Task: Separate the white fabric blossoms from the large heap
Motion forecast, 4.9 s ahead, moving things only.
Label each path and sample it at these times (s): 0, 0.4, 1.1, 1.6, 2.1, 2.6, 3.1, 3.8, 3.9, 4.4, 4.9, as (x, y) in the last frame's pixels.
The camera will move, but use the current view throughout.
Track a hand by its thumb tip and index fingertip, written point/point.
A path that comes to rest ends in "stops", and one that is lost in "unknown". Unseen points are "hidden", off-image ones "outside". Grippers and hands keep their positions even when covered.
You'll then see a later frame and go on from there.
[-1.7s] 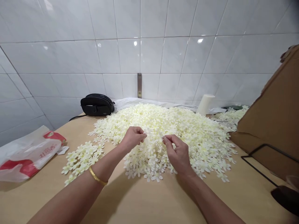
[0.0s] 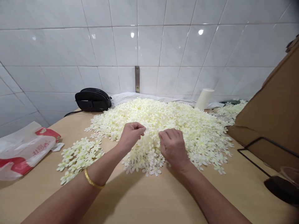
white fabric blossom: hidden hidden (87, 163) (111, 182) (140, 205) hidden hidden (142, 206) (146, 207) (150, 204) (152, 199)
left hand: (147, 129)/(145, 132) (130, 134)/(131, 137) (93, 171)/(98, 167) (113, 182)/(112, 184) (135, 203)/(136, 194) outside/(151, 200) outside/(164, 198) (138, 221)/(146, 204) (141, 215)/(148, 207) (151, 218)/(152, 190) (151, 218)/(153, 191)
right hand: (161, 138)/(158, 138) (163, 137)/(159, 136) (158, 143)/(156, 142) (157, 143)/(155, 143) (161, 200)/(154, 199) outside/(136, 212) (137, 219)/(131, 216) outside/(141, 204) (157, 220)/(144, 201) (157, 206)/(148, 196) (156, 203)/(151, 197)

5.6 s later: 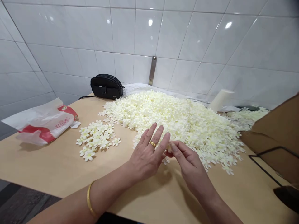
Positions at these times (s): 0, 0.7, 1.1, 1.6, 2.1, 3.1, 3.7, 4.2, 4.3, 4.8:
white fabric blossom: (168, 151) (166, 152) (166, 153) (163, 146) (161, 146) (160, 145) (170, 145) (171, 144) (171, 145) (169, 146)
left hand: (165, 153)/(169, 136) (157, 158)/(173, 139) (162, 157)/(168, 135) (160, 152)/(167, 149) (163, 147)/(159, 152) (161, 147)/(156, 149) (135, 121)/(155, 125) (130, 119)/(158, 123) (129, 119)/(159, 125) (143, 125)/(163, 133)
right hand: (173, 146)/(169, 153) (160, 161)/(153, 156) (169, 155)/(166, 158) (167, 144)/(160, 156) (164, 150)/(159, 151) (165, 148)/(162, 143) (171, 146)/(167, 149) (174, 144)/(169, 144) (174, 144)/(169, 147) (171, 148)/(168, 143)

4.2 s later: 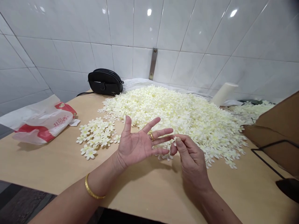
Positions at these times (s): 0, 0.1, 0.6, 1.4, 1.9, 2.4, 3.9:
white fabric blossom: (175, 141) (175, 141) (173, 143) (166, 140) (164, 136) (162, 137) (164, 130)
left hand: (131, 115)/(161, 119) (131, 116)/(162, 121) (145, 122)/(167, 129) (157, 135)/(160, 141) (157, 136)/(159, 143) (157, 135)/(156, 142) (161, 126)/(160, 137)
right hand: (179, 141)/(173, 141) (178, 141)/(173, 144) (176, 145)/(172, 140) (170, 148)/(172, 131) (172, 147)/(171, 135) (176, 142)/(171, 135) (164, 133)/(165, 136)

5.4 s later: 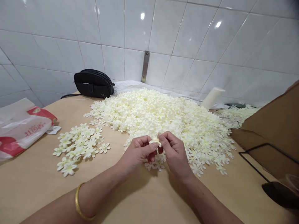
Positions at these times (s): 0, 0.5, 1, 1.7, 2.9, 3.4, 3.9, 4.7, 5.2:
white fabric blossom: (156, 142) (153, 141) (153, 140) (153, 142) (154, 138) (153, 139) (154, 140) (154, 140) (149, 138)
left hand: (159, 143)/(154, 150) (157, 145)/(151, 150) (153, 141)/(151, 142) (154, 141)/(150, 145) (149, 138)/(145, 143) (152, 135)/(152, 141) (153, 139)/(149, 144) (153, 139)/(148, 145) (147, 134)/(144, 140)
right hand: (160, 136)/(162, 146) (162, 145)/(154, 140) (158, 142)/(153, 145) (159, 144)/(152, 146) (162, 136)/(161, 141) (162, 143)/(154, 142) (160, 139)/(156, 142) (161, 139)/(162, 139) (157, 143)/(155, 143)

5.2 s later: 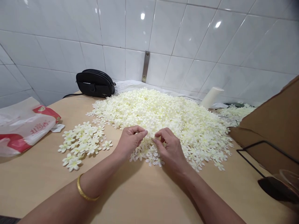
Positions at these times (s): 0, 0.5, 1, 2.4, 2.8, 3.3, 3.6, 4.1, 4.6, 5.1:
white fabric blossom: (150, 135) (148, 136) (143, 136) (153, 135) (153, 136) (156, 142) (154, 139) (140, 132) (139, 123) (140, 123)
left hand: (148, 131)/(146, 137) (147, 135)/(143, 137) (138, 119)/(148, 130) (151, 138)/(152, 131) (149, 135)/(154, 131) (156, 142)/(155, 140) (152, 137)/(152, 135) (142, 130)/(139, 125) (140, 121)/(135, 120) (142, 121)/(137, 121)
right hand: (157, 139)/(156, 140) (159, 139)/(151, 134) (155, 142)/(150, 135) (162, 134)/(160, 139) (163, 132)/(162, 136) (164, 133)/(159, 136) (167, 117)/(163, 121) (179, 154)/(166, 144) (175, 134)/(169, 135) (165, 123)/(159, 120)

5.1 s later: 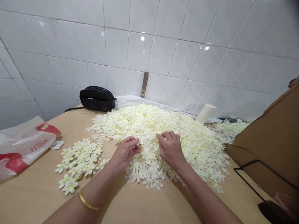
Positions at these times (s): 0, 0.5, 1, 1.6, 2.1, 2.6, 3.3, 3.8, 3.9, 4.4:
white fabric blossom: (139, 142) (123, 133) (124, 133) (129, 136) (145, 142) (155, 148) (156, 152) (150, 153) (150, 154) (154, 159)
left hand: (141, 140)/(136, 140) (125, 130)/(122, 131) (125, 130)/(121, 132) (130, 134)/(126, 134) (148, 140)/(142, 140) (155, 148)/(152, 147) (157, 150)/(156, 155) (152, 148)/(147, 156) (151, 148)/(147, 156) (154, 150)/(150, 154)
right hand: (163, 141)/(157, 138) (136, 171)/(135, 151) (130, 153)/(132, 137) (135, 164)/(139, 140) (171, 161)/(171, 148) (168, 144)/(164, 140) (159, 150)/(158, 156) (155, 154)/(150, 155) (155, 154)/(150, 156) (158, 154)/(154, 158)

